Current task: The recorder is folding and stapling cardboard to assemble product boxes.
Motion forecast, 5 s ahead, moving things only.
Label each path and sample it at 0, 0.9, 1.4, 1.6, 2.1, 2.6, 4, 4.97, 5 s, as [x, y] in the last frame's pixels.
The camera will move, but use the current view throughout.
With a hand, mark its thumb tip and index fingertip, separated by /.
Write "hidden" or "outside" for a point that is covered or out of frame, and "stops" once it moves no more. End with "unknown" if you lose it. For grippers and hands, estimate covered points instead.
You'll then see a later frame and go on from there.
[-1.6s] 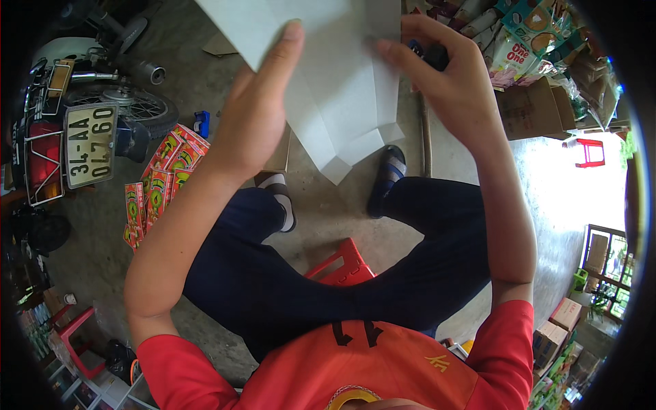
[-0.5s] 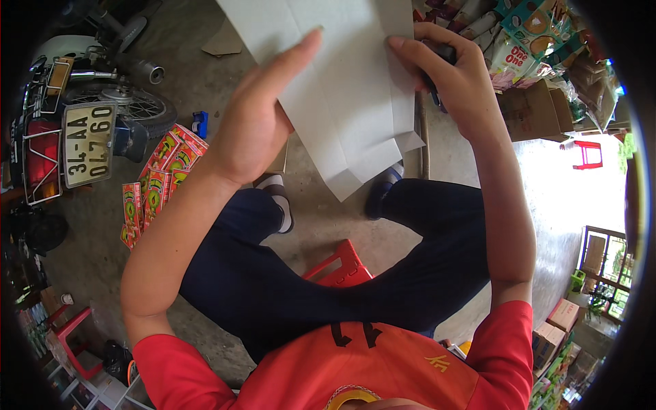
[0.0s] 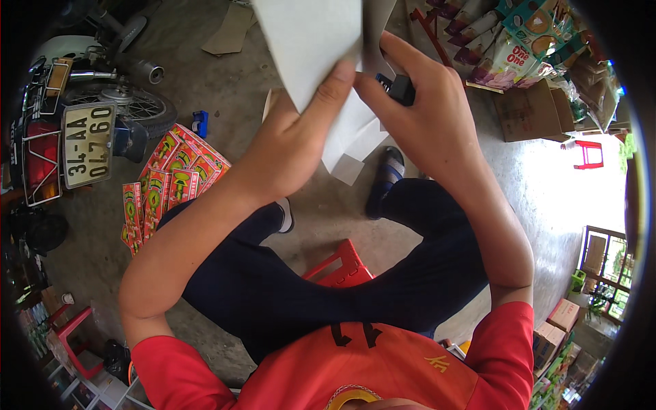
red printed cardboard box with white inside: [338, 51] [335, 41] [323, 51] [315, 47] [282, 46] [287, 54] [339, 151] [354, 135] [355, 135]
blue and black stapler: [398, 88] [395, 93] [439, 64] [405, 79] [419, 75] [416, 84] [382, 132] [405, 77] [404, 79]
left hand: [354, 64]/[360, 47] [352, 64]/[364, 50] [293, 33]/[333, 37] [298, 28]/[341, 33] [223, 15]/[277, 8] [235, 17]/[287, 12] [321, 144]/[314, 124] [337, 92]/[333, 104] [340, 95]/[332, 108]
right hand: [360, 79]/[381, 39] [370, 80]/[382, 36] [393, 57]/[387, 41] [381, 70]/[377, 21] [382, 75]/[370, 14] [395, 77]/[361, 19] [361, 137]/[356, 120] [367, 81]/[371, 61] [364, 83]/[368, 62]

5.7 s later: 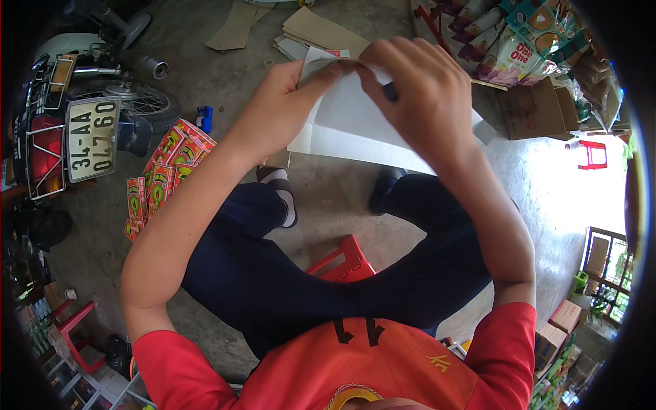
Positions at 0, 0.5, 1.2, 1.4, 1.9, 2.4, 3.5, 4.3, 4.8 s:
red printed cardboard box with white inside: [364, 118] [363, 92] [357, 82] [347, 69] [328, 48] [334, 41] [345, 43] [350, 58] [350, 39]
blue and black stapler: [391, 92] [446, 46] [437, 57] [426, 60] [432, 75] [392, 96] [417, 91] [397, 97] [436, 68]
left hand: [343, 75]/[345, 85] [265, 18]/[350, 37] [347, 71]/[351, 63] [334, 72]/[338, 66] [314, 53]/[319, 42] [338, 54]/[344, 30] [333, 59]/[336, 29] [344, 101]/[354, 35] [323, 63]/[338, 62]
right hand: [372, 72]/[379, 64] [391, 34]/[395, 30] [386, 67]/[394, 56] [382, 55]/[387, 39] [380, 61]/[382, 10] [342, 107]/[351, 16] [364, 92]/[372, 22] [362, 88]/[376, 9] [398, 42]/[390, 45]

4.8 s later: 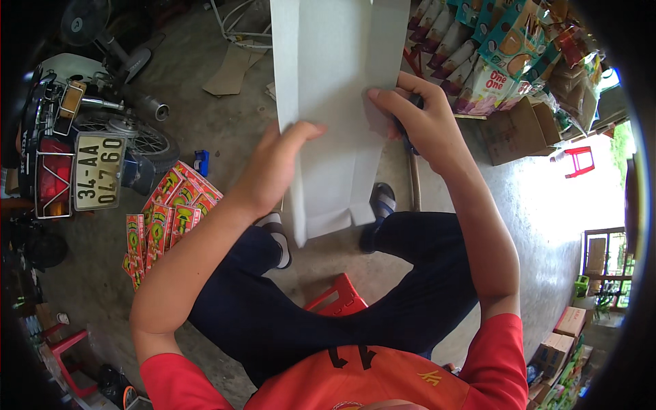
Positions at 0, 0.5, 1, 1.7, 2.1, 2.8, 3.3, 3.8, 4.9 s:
red printed cardboard box with white inside: [336, 97] [362, 75] [387, 70] [173, 136] [212, 127] [222, 144] [203, 130] [209, 119] [202, 132]
blue and black stapler: [410, 118] [391, 145] [380, 156] [271, 167] [306, 158] [292, 163] [281, 179] [278, 185] [323, 150]
left hand: [314, 122]/[327, 117] [346, 144]/[345, 91] [355, 154]/[354, 77] [146, 157]/[163, 143] [168, 121]/[211, 104] [171, 137]/[217, 120] [186, 159]/[236, 130] [223, 169]/[246, 136] [181, 156]/[206, 135]
right hand: [376, 98]/[371, 100] [357, 119]/[350, 112] [351, 131]/[347, 117] [209, 159]/[200, 125] [263, 137]/[267, 108] [252, 144]/[257, 125] [246, 187]/[253, 117] [251, 195]/[252, 122] [284, 135]/[289, 141]

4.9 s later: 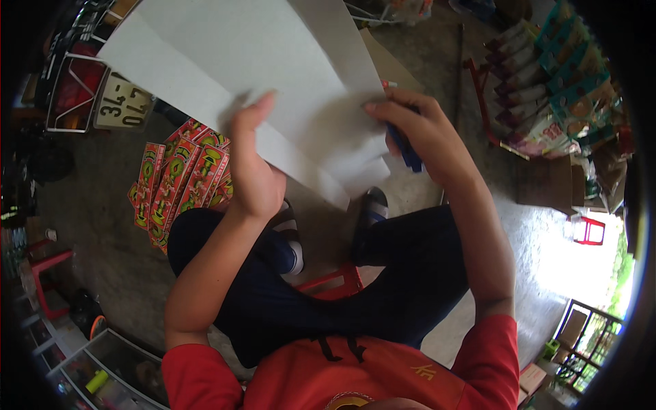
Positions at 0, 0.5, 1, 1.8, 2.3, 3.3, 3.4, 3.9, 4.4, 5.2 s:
red printed cardboard box with white inside: [282, 77] [295, 84] [286, 89] [251, 61] [260, 66] [312, 76] [316, 76] [325, 71] [301, 90] [299, 92]
blue and black stapler: [406, 141] [373, 148] [399, 146] [361, 156] [343, 164] [376, 134] [369, 137] [355, 149] [367, 147] [359, 151]
left hand: [252, 97]/[284, 82] [285, 128]/[306, 121] [262, 123]/[295, 110] [289, 136]/[306, 125] [295, 130]/[318, 121] [304, 137]/[318, 130] [314, 143]/[329, 140] [337, 155]/[345, 129] [281, 115]/[309, 103] [287, 128]/[310, 116]
right hand: [373, 112]/[369, 119] [341, 146]/[346, 102] [372, 104]/[364, 110] [331, 151]/[338, 82] [324, 158]/[334, 81] [347, 125]/[364, 92] [343, 130]/[358, 94] [344, 146]/[350, 84] [358, 154]/[342, 79] [342, 154]/[350, 90]

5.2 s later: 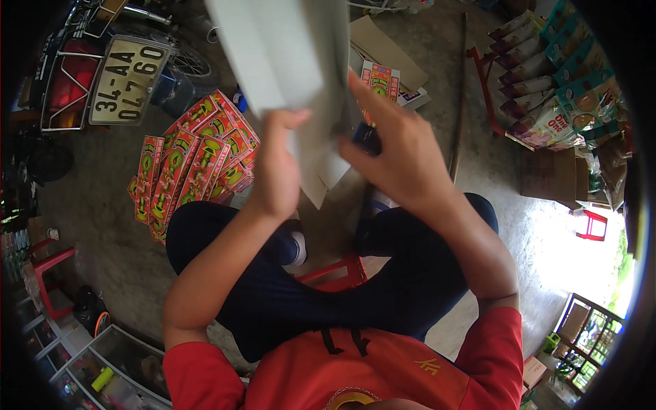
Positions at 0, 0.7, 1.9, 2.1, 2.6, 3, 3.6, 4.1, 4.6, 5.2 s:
red printed cardboard box with white inside: [302, 77] [272, 77] [272, 64] [319, 79] [337, 81] [340, 104] [355, 118] [347, 154] [342, 155] [347, 149]
blue and black stapler: [366, 138] [390, 137] [402, 123] [417, 110] [427, 113] [428, 113] [445, 104] [446, 129] [443, 123] [422, 131]
left hand: [290, 114]/[314, 102] [241, 86]/[284, 68] [313, 81]/[300, 66] [358, 121]/[346, 93] [361, 126]/[356, 109] [316, 93]/[328, 94] [317, 105]/[291, 60] [306, 113]/[320, 84] [303, 103]/[304, 60] [351, 118]/[341, 91]
right hand: [348, 141]/[356, 74] [366, 118]/[342, 73] [348, 129]/[354, 118] [364, 96]/[363, 91] [387, 79]/[383, 94] [383, 75]/[387, 56] [405, 84]/[426, 38] [392, 125]/[385, 91] [406, 85]/[400, 64] [386, 108]/[381, 91]

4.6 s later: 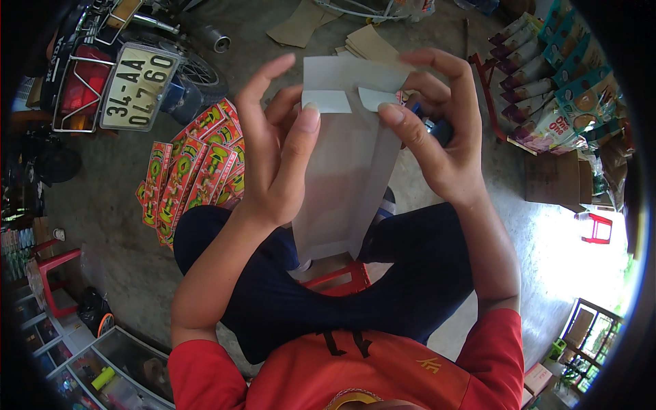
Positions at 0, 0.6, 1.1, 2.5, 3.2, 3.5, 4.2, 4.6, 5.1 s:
red printed cardboard box with white inside: [340, 159] [347, 154] [360, 128] [363, 160] [360, 140] [363, 142] [362, 143] [360, 145] [372, 152]
blue and black stapler: [435, 127] [417, 136] [428, 126] [460, 157] [418, 147] [417, 152] [414, 153] [405, 163] [422, 134]
left hand: [303, 111]/[306, 72] [349, 124]/[340, 100] [371, 156]/[348, 89] [367, 169]/[372, 105] [372, 170]/[377, 111] [377, 177]/[384, 117] [377, 175]/[377, 113] [372, 176]/[373, 107] [373, 201]/[384, 124]
right hand: [398, 93]/[393, 73] [383, 115]/[378, 99] [373, 119]/[377, 94] [484, 112]/[443, 142] [413, 119]/[392, 95] [411, 130]/[388, 112] [409, 138]/[398, 119] [410, 144]/[391, 113] [427, 108]/[412, 93]

